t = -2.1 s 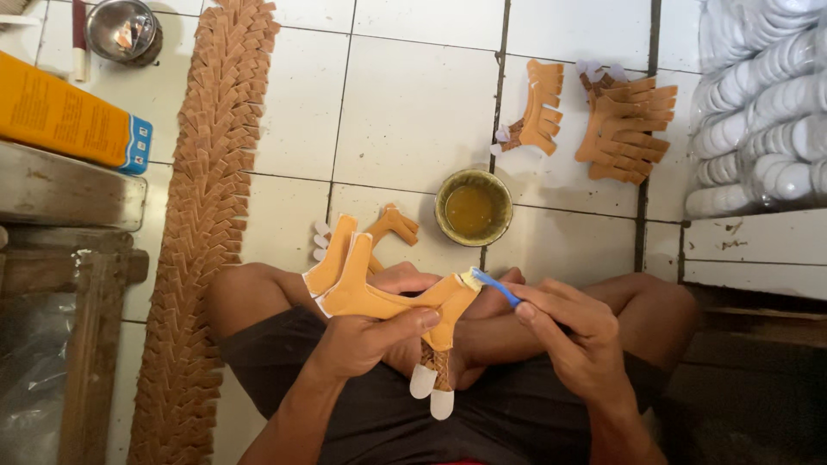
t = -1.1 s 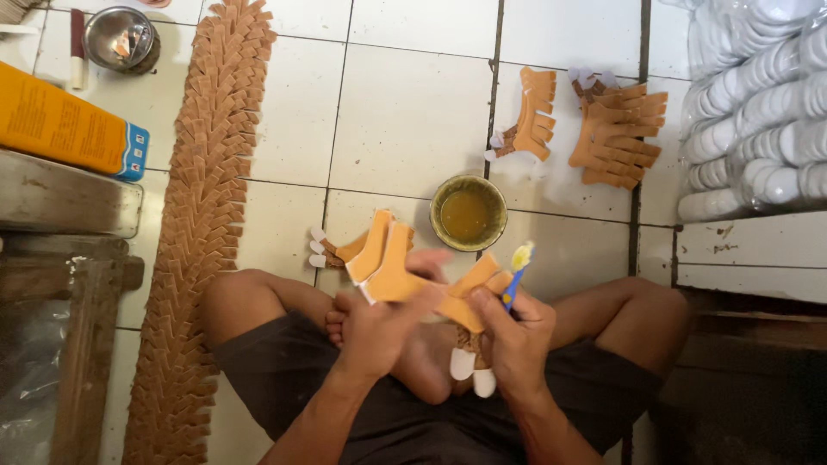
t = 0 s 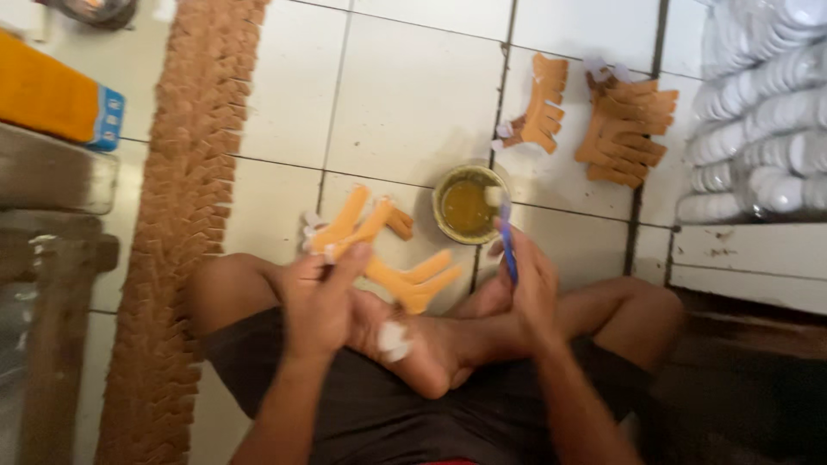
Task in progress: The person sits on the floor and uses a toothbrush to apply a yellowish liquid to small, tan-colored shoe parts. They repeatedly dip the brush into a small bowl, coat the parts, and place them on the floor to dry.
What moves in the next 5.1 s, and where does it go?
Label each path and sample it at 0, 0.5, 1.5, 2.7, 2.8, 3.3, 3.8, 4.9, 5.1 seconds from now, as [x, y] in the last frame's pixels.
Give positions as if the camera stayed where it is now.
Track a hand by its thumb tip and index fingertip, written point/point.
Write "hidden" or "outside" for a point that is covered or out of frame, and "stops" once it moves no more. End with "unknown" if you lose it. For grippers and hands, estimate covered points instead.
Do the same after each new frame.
blue toothbrush: [507, 235] [502, 219] [529, 270] [522, 261] [571, 244] [526, 286] [506, 274] [509, 287] [530, 264]
bunch of tan sandal straps: [381, 269] [341, 297] [440, 339] [446, 335] [440, 320] [444, 273] [400, 263] [401, 281] [404, 283]
left hand: [362, 248]/[369, 239] [337, 267]/[340, 242] [452, 311]/[463, 273] [449, 298]/[457, 257] [438, 286]/[443, 245] [475, 313]/[478, 284] [438, 276]/[445, 265] [445, 305]/[451, 278] [448, 311]/[455, 285]
right hand: [511, 246]/[499, 233] [528, 235]/[530, 230] [548, 307]/[543, 285] [556, 289]/[553, 270] [572, 276]/[560, 257] [496, 298]/[492, 291] [476, 296]/[475, 281] [528, 305]/[522, 284] [545, 298]/[540, 278]

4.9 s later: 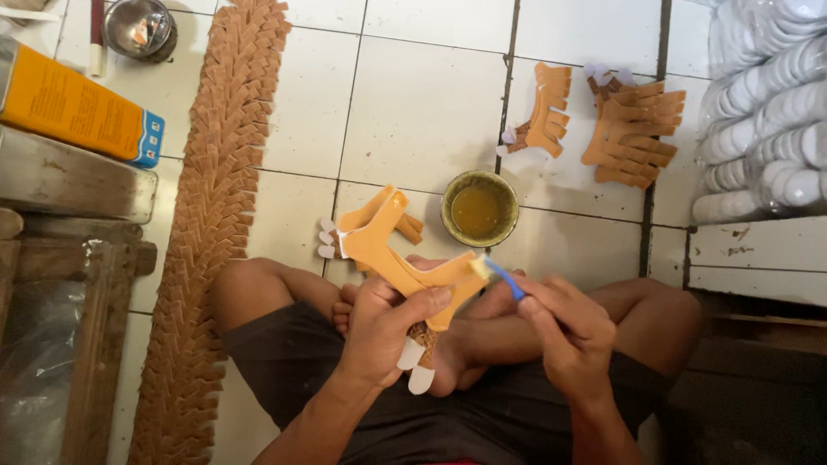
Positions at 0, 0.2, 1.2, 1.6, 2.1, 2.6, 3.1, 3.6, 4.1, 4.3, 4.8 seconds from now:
blue toothbrush: [505, 278] [525, 255] [505, 286] [645, 245] [533, 259] [532, 262] [625, 247] [616, 233] [606, 232] stops
bunch of tan sandal straps: [401, 273] [403, 274] [391, 269] [389, 247] [472, 204] [499, 197] [500, 132] [539, 99] [533, 97] [531, 97] [539, 99]
left hand: [442, 295]/[449, 270] [444, 300]/[452, 276] [429, 281]/[441, 254] [425, 253]/[427, 225] [481, 213]/[482, 193] [512, 212]/[507, 187] [500, 149]/[490, 123] [534, 105]/[535, 91] [526, 104]/[525, 92] [526, 107]/[520, 95] [541, 88]/[508, 106]
right hand: [524, 295]/[518, 275] [541, 289]/[535, 269] [533, 305]/[528, 288] [644, 261]/[630, 251] [516, 274]/[512, 271] [512, 279]/[509, 281] [603, 259]/[589, 254] [605, 241]/[584, 239] [600, 240]/[576, 238] stops

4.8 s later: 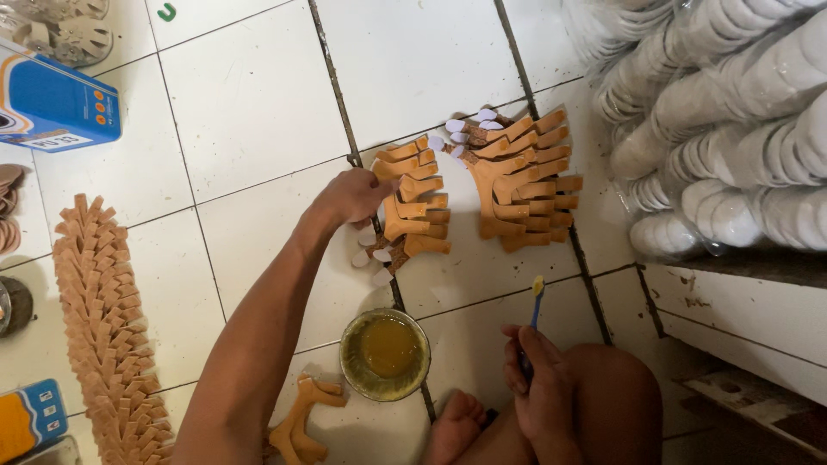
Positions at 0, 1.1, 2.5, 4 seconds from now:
blue toothbrush: [535, 314] [521, 310] [487, 350] [400, 454]
bunch of tan sandal straps: [296, 415] [296, 415] outside outside
left hand: [399, 180]/[377, 209] [320, 411]/[295, 388] [222, 442]/[217, 429] outside
right hand: [531, 329]/[506, 332] [525, 328]/[505, 319] [477, 374]/[468, 368] outside

